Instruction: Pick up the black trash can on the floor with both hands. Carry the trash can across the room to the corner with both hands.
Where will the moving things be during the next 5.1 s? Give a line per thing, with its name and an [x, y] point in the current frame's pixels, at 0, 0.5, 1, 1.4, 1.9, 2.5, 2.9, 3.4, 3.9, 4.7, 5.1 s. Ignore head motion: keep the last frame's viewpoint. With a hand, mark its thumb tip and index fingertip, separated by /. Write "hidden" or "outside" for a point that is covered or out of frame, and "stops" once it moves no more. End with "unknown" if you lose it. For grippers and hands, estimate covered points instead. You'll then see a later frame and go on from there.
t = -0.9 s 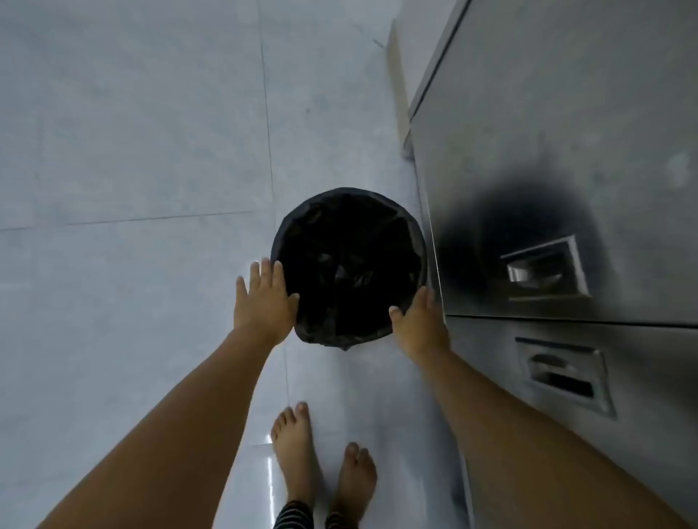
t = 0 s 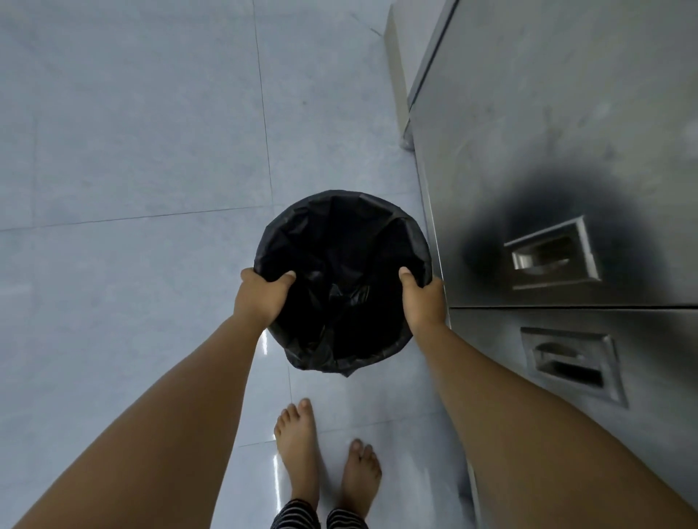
trash can with black liner: [342, 280] [309, 303] hidden hidden hidden hidden hidden outside outside outside outside
left hand: [291, 270]/[260, 273] [197, 278]/[144, 285] unknown
right hand: [406, 268]/[420, 277] [434, 254]/[468, 269] unknown

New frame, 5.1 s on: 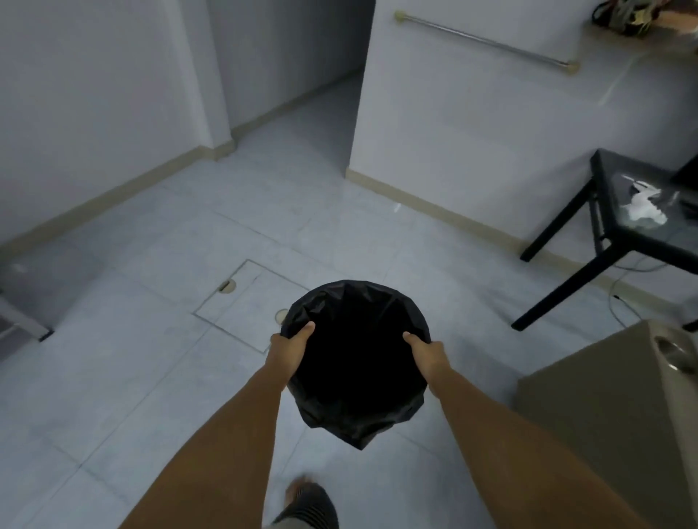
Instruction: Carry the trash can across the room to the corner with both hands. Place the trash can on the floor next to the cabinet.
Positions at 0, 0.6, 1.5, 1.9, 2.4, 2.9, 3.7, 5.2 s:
trash can with black liner: [356, 360] [309, 278] [261, 252] [212, 234] [146, 206] [97, 183] [53, 211] [67, 249]
left hand: [314, 316]/[291, 335] [268, 260]/[251, 289] [214, 242]/[209, 278] [160, 225]/[159, 259] [90, 193]/[93, 229] [41, 176]/[52, 210] [18, 216]/[25, 238] [51, 261]/[31, 271]
right hand: [402, 329]/[420, 344] [337, 240]/[353, 250] [268, 210]/[282, 217] [220, 197]/[238, 205] [157, 173]/[178, 183] [105, 151]/[129, 163] [66, 187]/[90, 193] [94, 244]/[103, 234]

